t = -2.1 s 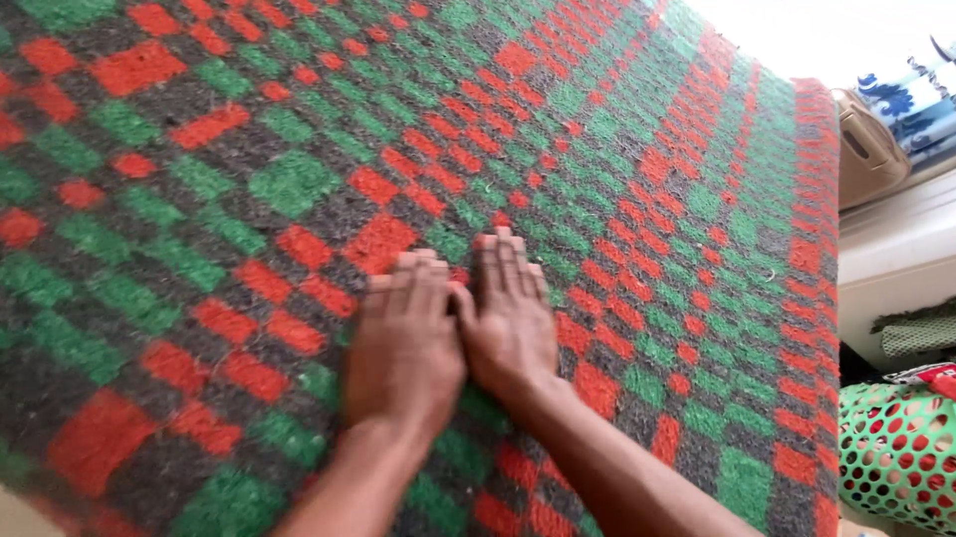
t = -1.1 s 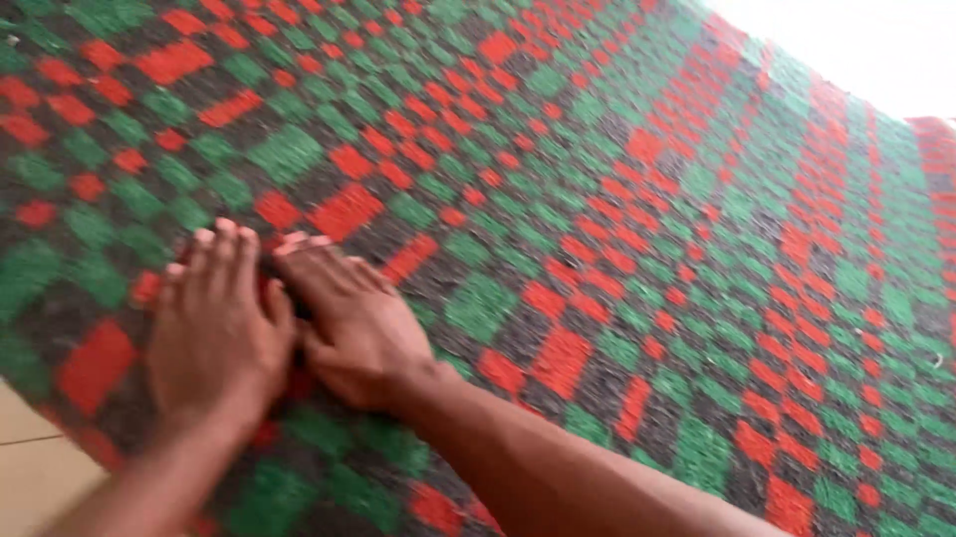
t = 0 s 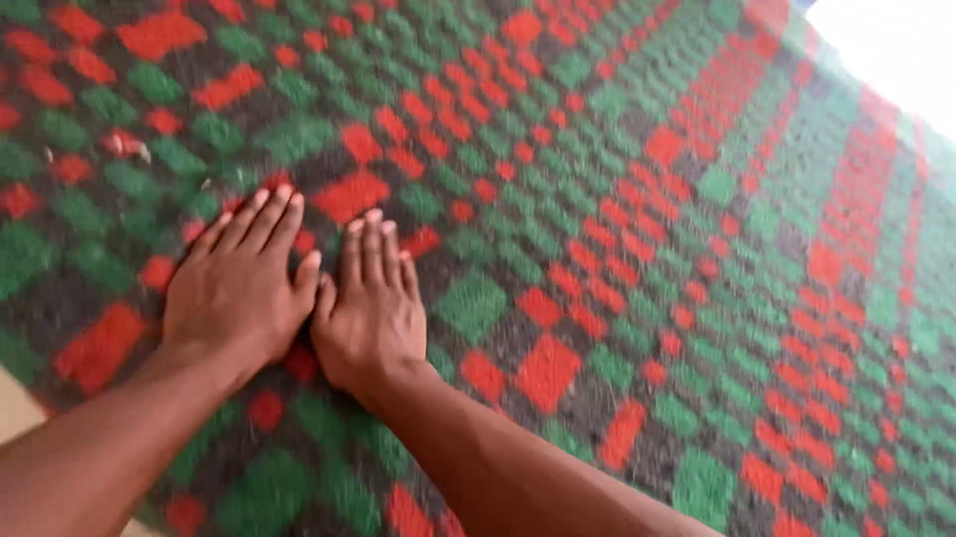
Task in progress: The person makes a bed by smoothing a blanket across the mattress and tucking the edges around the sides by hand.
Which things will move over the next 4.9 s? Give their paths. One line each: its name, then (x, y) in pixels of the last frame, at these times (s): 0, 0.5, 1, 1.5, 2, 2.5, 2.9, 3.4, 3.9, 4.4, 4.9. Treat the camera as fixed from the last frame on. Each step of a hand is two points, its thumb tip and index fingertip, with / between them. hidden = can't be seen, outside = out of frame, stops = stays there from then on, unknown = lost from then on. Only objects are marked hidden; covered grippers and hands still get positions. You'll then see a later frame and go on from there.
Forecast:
red and green checkered blanket: (478, 254) (388, 174) (234, 73) (188, 73) (188, 83) (220, 55) outside outside outside outside outside
left hand: (313, 256)/(291, 192) (315, 236)/(304, 161) (4, 120)/outside (42, 126)/outside outside outside outside outside outside outside outside
right hand: (320, 275)/(362, 216) (337, 213)/(412, 186) (90, 109)/(163, 57) (54, 123)/(85, 53) (46, 110)/(139, 42) outside outside outside outside outside outside

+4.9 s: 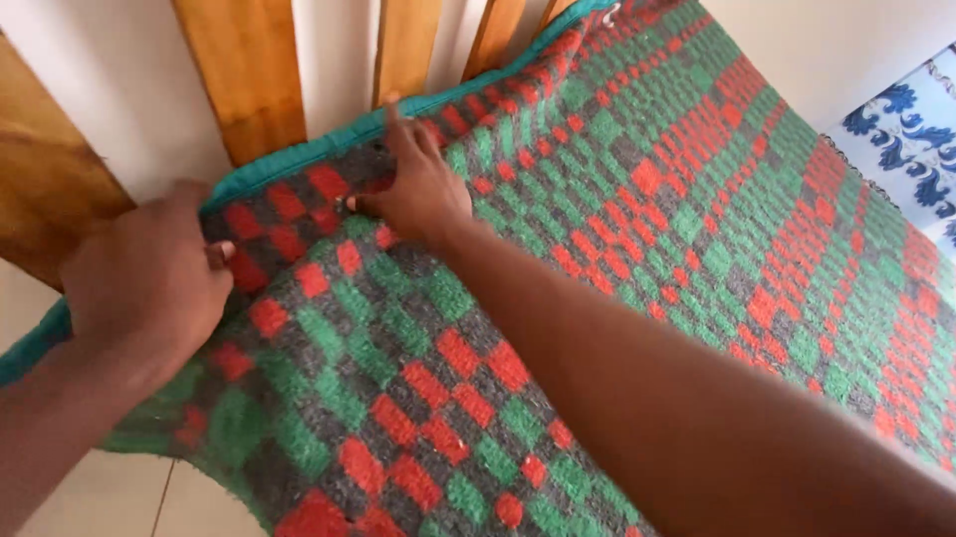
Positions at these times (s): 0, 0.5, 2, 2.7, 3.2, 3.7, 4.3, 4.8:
red and green checkered blanket: (568, 254) (526, 234) (652, 228) (658, 203) (624, 222) (566, 341) outside outside
left hand: (228, 253)/(195, 218) (155, 249)/(126, 207) (421, 179)/(372, 126) (470, 138)/(465, 107) (409, 263)/(397, 196) (292, 272)/(303, 209) (403, 437)/(439, 388) outside
right hand: (346, 203)/(394, 88) (334, 153)/(344, 115) (414, 167)/(424, 113) (468, 95)/(516, 72) (535, 244)/(588, 212) (330, 302)/(343, 248) outside/(448, 475) outside

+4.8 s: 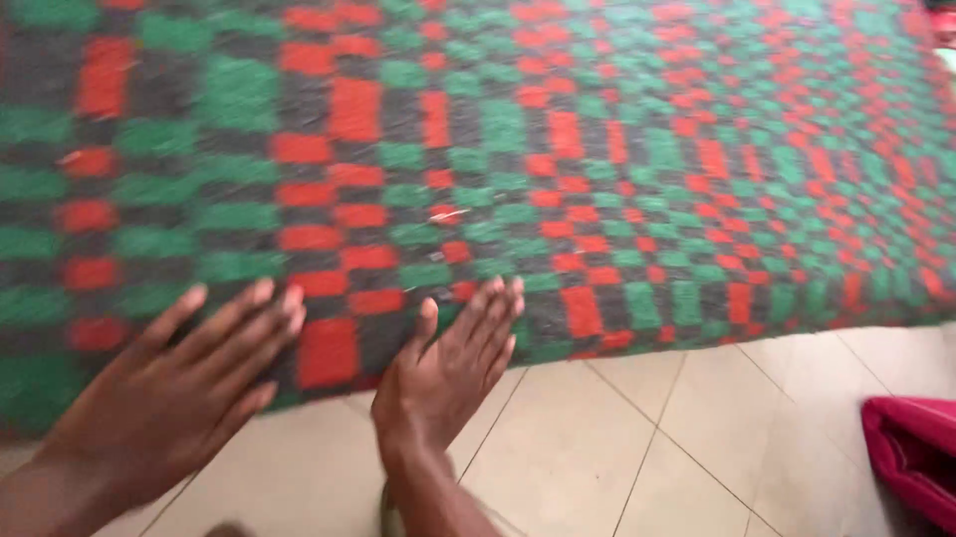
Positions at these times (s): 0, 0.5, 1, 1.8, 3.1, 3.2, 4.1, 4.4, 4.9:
red and green checkered blanket: (463, 179) (532, 239) (429, 246) (382, 259) (302, 252) (304, 245) (465, 222) (573, 230) (717, 207)
left hand: (265, 401)/(290, 313) (403, 379)/(474, 327) (292, 450)/(281, 396) (65, 434)/(82, 411) outside outside (306, 312)/(302, 234) (483, 209)/(485, 151) (568, 257)/(575, 211)
right hand: (433, 300)/(500, 285) (574, 344)/(527, 323) (392, 364)/(380, 359) (333, 418)/(335, 418) (273, 413)/(283, 415) (280, 404)/(284, 402) (504, 328)/(571, 312) (504, 213)/(547, 177) (724, 284)/(766, 259)

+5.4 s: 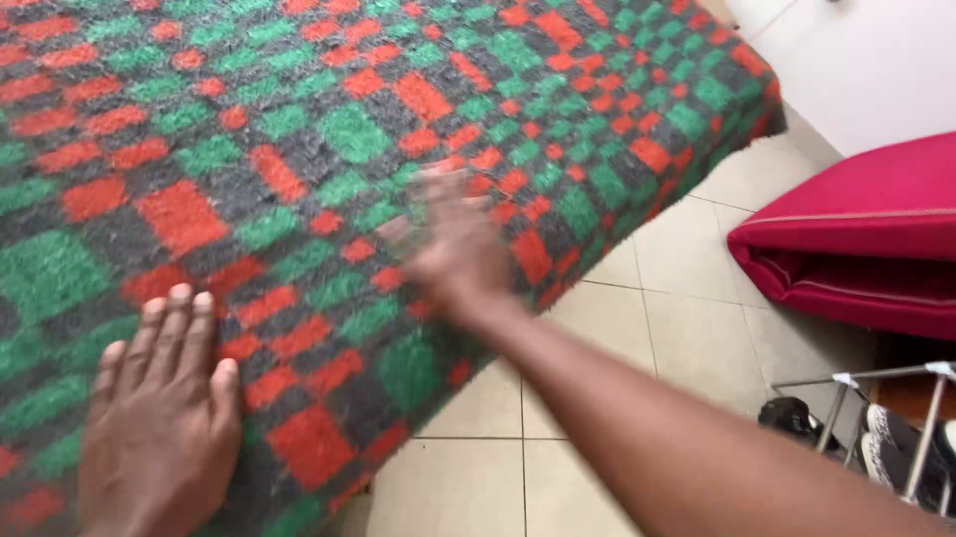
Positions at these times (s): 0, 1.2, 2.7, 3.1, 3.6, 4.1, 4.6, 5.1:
red and green checkered blanket: (329, 209) (549, 55) (614, 34) (565, 58) (502, 39) (429, 75) (279, 79) (117, 50)
left hand: (226, 360)/(193, 292) (561, 104)/(528, 56) (653, 74)/(639, 46) (527, 87)/(493, 50) (491, 104)/(461, 70) (394, 127)/(336, 94) (255, 143)/(199, 92) (109, 166)/(37, 94)
right hand: (397, 230)/(438, 181) (557, 81)/(563, 34) (720, 37)/(728, 6) (573, 94)/(571, 49) (511, 122)/(496, 74) (419, 103)/(424, 45) (303, 86)/(348, 28) (264, 88)/(272, 24)

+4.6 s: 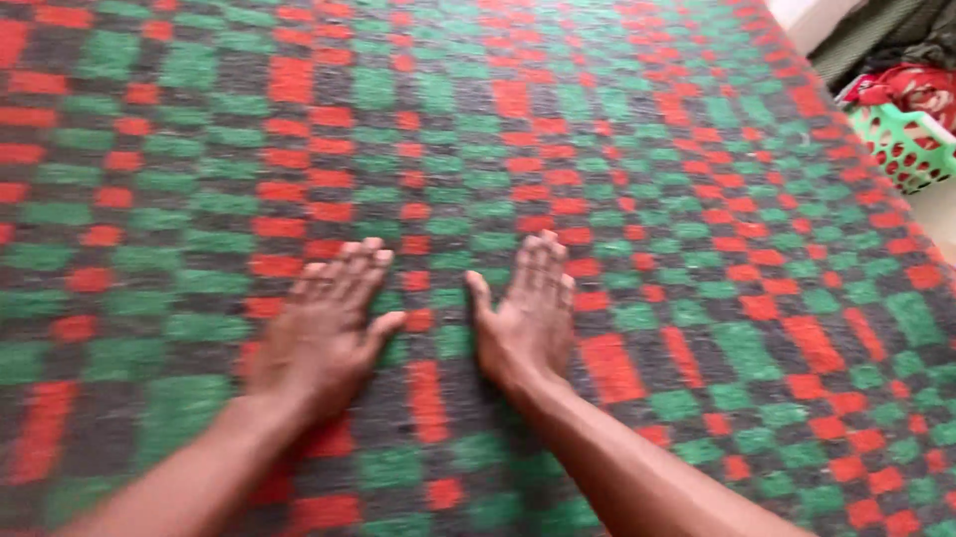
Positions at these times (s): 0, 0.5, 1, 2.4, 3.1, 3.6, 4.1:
red and green checkered blanket: (456, 261) (343, 194) (273, 164) outside outside outside outside
left hand: (397, 315)/(382, 248) (272, 285)/(266, 207) (161, 244)/(162, 181) outside outside unknown
right hand: (473, 272)/(545, 235) (437, 265)/(478, 212) (180, 209)/(227, 155) outside outside unknown

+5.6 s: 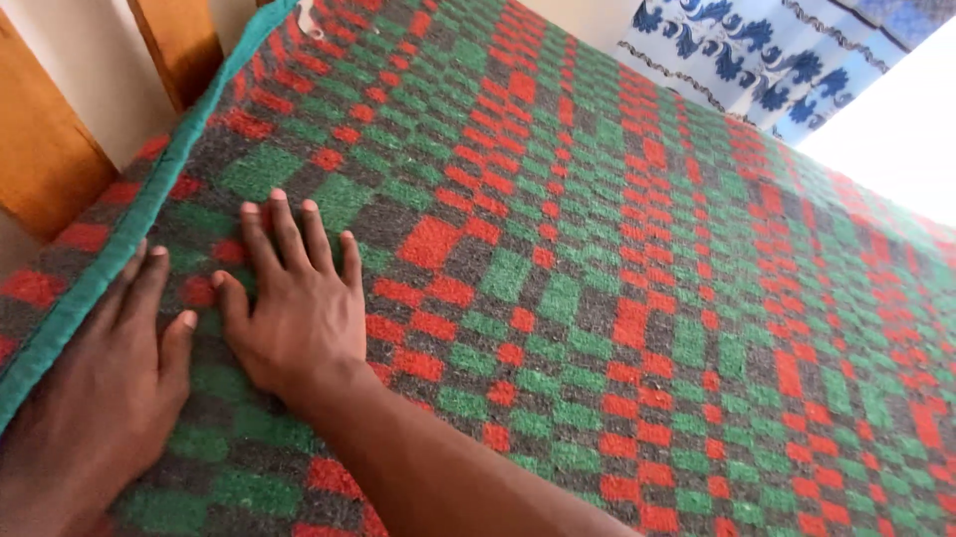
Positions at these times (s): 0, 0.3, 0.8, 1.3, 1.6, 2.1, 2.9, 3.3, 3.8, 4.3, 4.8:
red and green checkered blanket: (508, 291) (510, 296) (562, 310) (664, 358) (750, 380) (788, 426) outside outside outside outside outside
left hand: (186, 313)/(142, 251) (215, 326)/(203, 247) (279, 313)/(243, 264) (434, 353)/(424, 290) (542, 368)/(538, 313) (587, 402)/(586, 353) (881, 497)/(859, 444) (888, 507)/(876, 454) outside outside outside
right hand: (222, 274)/(253, 199) (215, 274)/(239, 203) (502, 292)/(556, 261) (619, 351)/(650, 308) (629, 375)/(655, 325) (602, 367)/(618, 320) (884, 459)/(903, 418) (878, 458)/(892, 414) outside outside outside

